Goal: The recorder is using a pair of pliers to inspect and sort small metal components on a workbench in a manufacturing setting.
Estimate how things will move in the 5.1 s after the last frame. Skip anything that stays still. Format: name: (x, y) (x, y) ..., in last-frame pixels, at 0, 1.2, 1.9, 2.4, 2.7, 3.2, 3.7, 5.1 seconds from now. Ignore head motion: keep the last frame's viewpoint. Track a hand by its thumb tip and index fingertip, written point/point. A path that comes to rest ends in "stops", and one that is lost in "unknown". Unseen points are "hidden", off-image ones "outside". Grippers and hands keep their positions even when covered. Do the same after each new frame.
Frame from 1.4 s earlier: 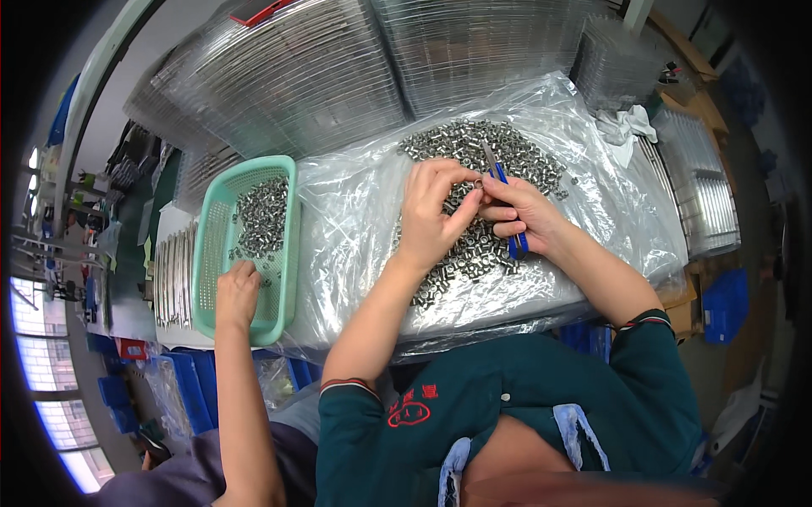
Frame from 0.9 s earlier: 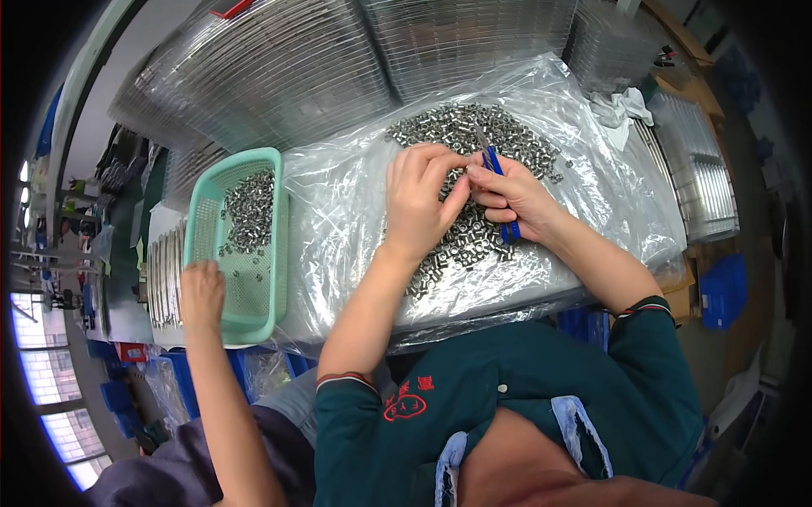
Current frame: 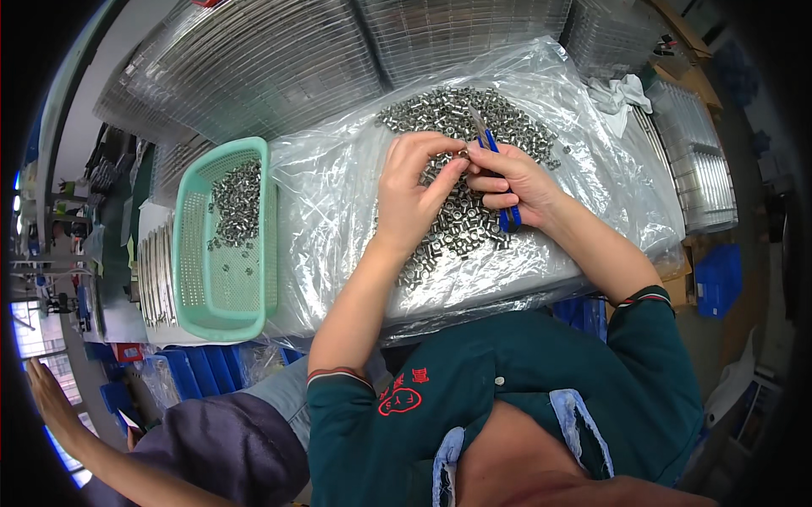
blue utility knife: (495, 169) (485, 136) (478, 143) (484, 135) (478, 142) (475, 147) (500, 134) (493, 142)
small metal ring: (464, 152) (431, 135) (435, 140) (429, 139) (428, 141) (431, 142) (427, 146) (435, 142)
left hand: (461, 163)/(456, 148) (429, 142)/(428, 126) (431, 150)/(426, 136) (422, 146)/(424, 134) (419, 144)/(427, 134) (426, 149)/(424, 137) (416, 146)/(427, 136) (434, 150)/(433, 134)
right hand: (475, 148)/(476, 163) (481, 144)/(473, 123) (477, 152)/(471, 129) (479, 147)/(476, 121) (477, 150)/(472, 126) (475, 155)/(469, 133) (500, 127)/(480, 116) (486, 141)/(481, 125)

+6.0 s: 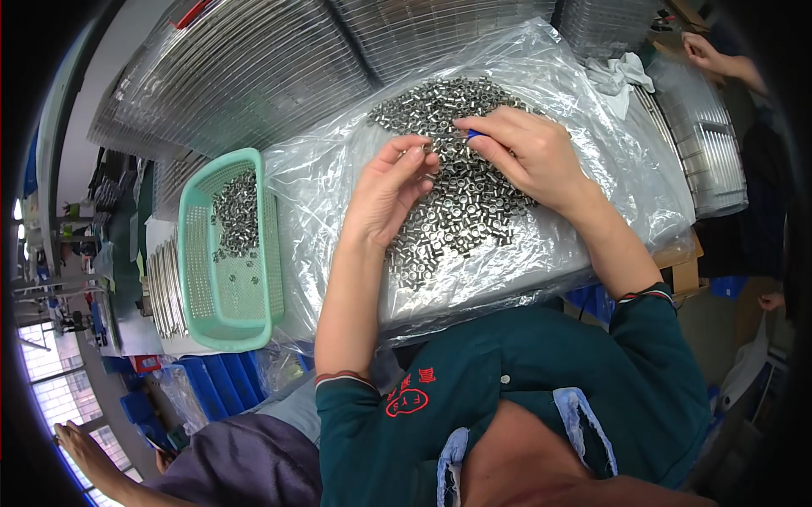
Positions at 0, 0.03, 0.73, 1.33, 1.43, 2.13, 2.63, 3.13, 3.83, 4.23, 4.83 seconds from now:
blue utility knife: (476, 134) (475, 134) (506, 157) (525, 136) (518, 141) (483, 159) (494, 155) (501, 153) (510, 144) (510, 147) (494, 152)
small metal ring: (426, 148) (425, 149) (403, 131) hidden hidden hidden hidden hidden hidden hidden hidden
small metal ring: hidden hidden hidden hidden hidden (427, 140) (440, 138) (448, 139) hidden hidden hidden
left hand: (419, 150)/(427, 141) (418, 150)/(425, 140) (396, 135)/(393, 126) (406, 146)/(401, 136) (426, 156)/(419, 142) (425, 147)/(407, 112) (442, 146)/(415, 105) (450, 149)/(420, 104) (414, 136)/(363, 96) (320, 131)/(287, 119) (456, 163)/(449, 145)
right hand: (477, 143)/(470, 127) (476, 145)/(470, 129) (489, 112)/(471, 140) (510, 88)/(492, 109) (497, 98)/(479, 117) (457, 160)/(437, 140) (465, 153)/(445, 136) (470, 148)/(450, 135) (482, 121)/(471, 133) (488, 121)/(471, 132) (465, 145)/(465, 156)

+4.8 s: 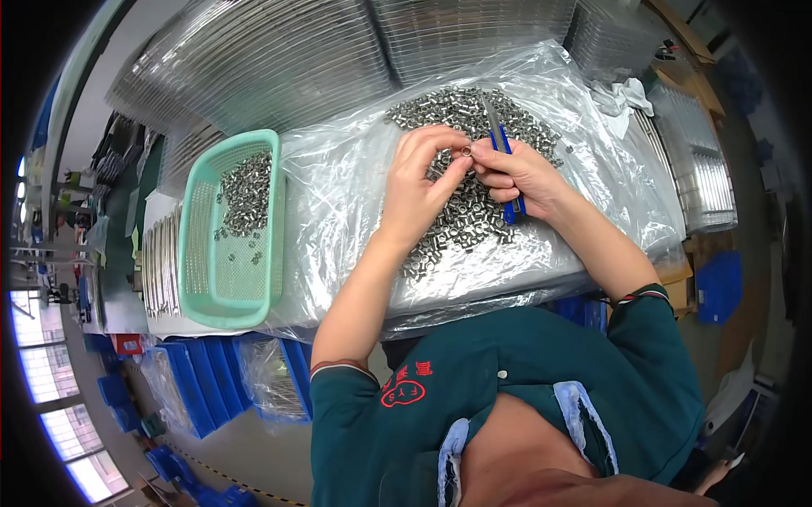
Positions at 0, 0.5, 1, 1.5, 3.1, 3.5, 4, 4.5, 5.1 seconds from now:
right hand: (476, 147)/(475, 157) (477, 142)/(476, 156) (477, 146)/(473, 156) (476, 145)/(473, 156) (480, 141)/(476, 153) (477, 143)/(469, 156) (476, 139)/(456, 156) (502, 110)/(474, 126) (496, 108)/(470, 116)

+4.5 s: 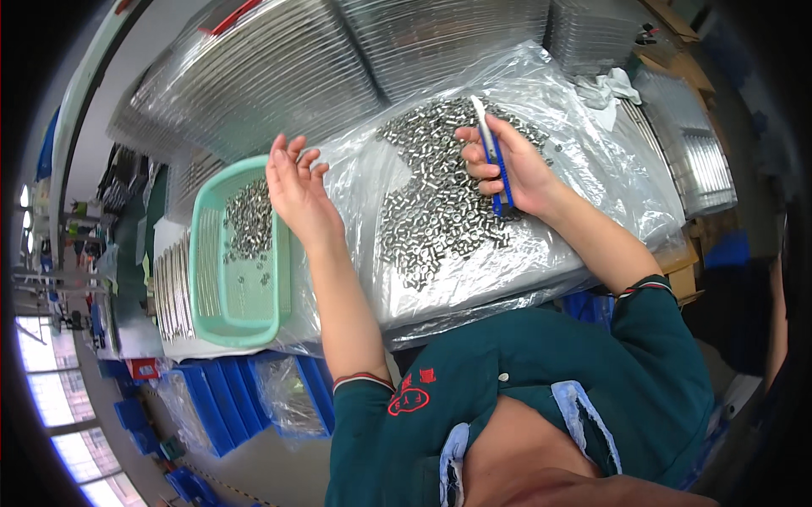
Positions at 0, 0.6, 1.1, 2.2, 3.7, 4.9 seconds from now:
blue utility knife: (494, 155) (485, 154) (470, 166) (484, 142) (484, 151) (495, 162)
left hand: (271, 158)/(278, 141) (393, 155)/(391, 146) (391, 159)/(392, 153) (421, 164)/(425, 160) (407, 179)/(404, 175) (416, 156)/(412, 149)
right hand: (486, 118)/(460, 136) (481, 116)/(456, 127) (473, 119)/(452, 124) (480, 120)/(455, 127) (478, 123)/(452, 127) (477, 126)/(479, 155)

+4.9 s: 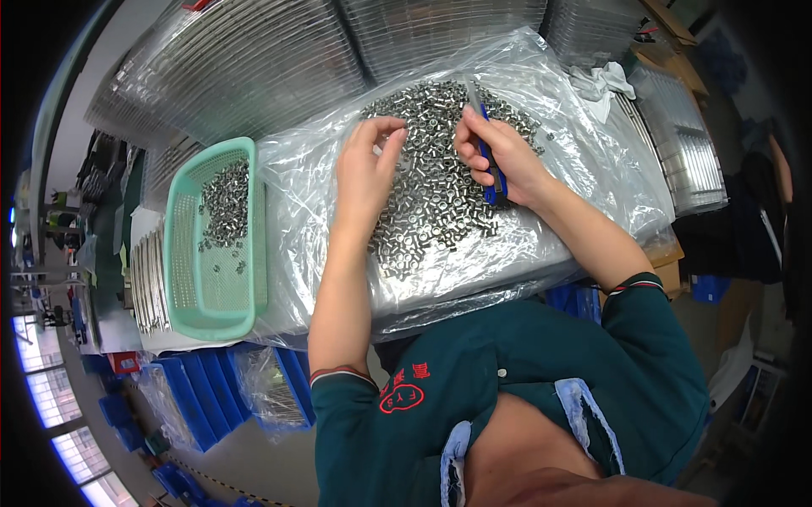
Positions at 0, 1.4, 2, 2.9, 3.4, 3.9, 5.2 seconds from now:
left hand: (401, 139)/(397, 132) (443, 149)/(433, 134) (433, 140)/(427, 128) (443, 142)/(437, 128) (447, 152)/(441, 134) stops
right hand: (468, 109)/(468, 140) (451, 134)/(448, 146) (457, 121)/(442, 137) (453, 129)/(455, 143) (457, 136)/(459, 149) stops

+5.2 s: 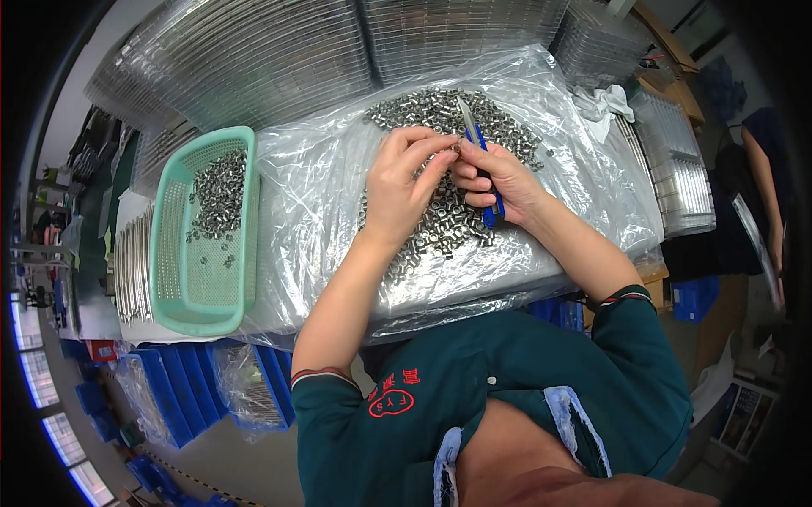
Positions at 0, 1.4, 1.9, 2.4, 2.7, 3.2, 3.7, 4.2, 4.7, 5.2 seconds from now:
blue utility knife: (482, 162) (485, 159) (487, 158) (493, 149) (487, 154) (486, 159) (482, 160) (487, 161) (481, 163) (480, 163)
small metal ring: hidden hidden hidden hidden hidden (408, 138) (445, 151) stops
left hand: (448, 158)/(449, 141) (453, 157)/(449, 141) (300, 120)/(308, 106) (384, 131)/(382, 128) (391, 153)/(389, 146) (406, 148)/(400, 136) (449, 160)/(443, 142) (396, 133)/(401, 133) (447, 157)/(447, 138) (445, 156)/(443, 140)
right hand: (464, 140)/(462, 157) (465, 138)/(460, 156) (469, 136)/(441, 147) (497, 108)/(455, 119) (490, 117)/(462, 134) (471, 132)/(446, 142) (458, 147)/(452, 152) (470, 129)/(450, 147) (464, 139)/(455, 154) (461, 142)/(464, 157)

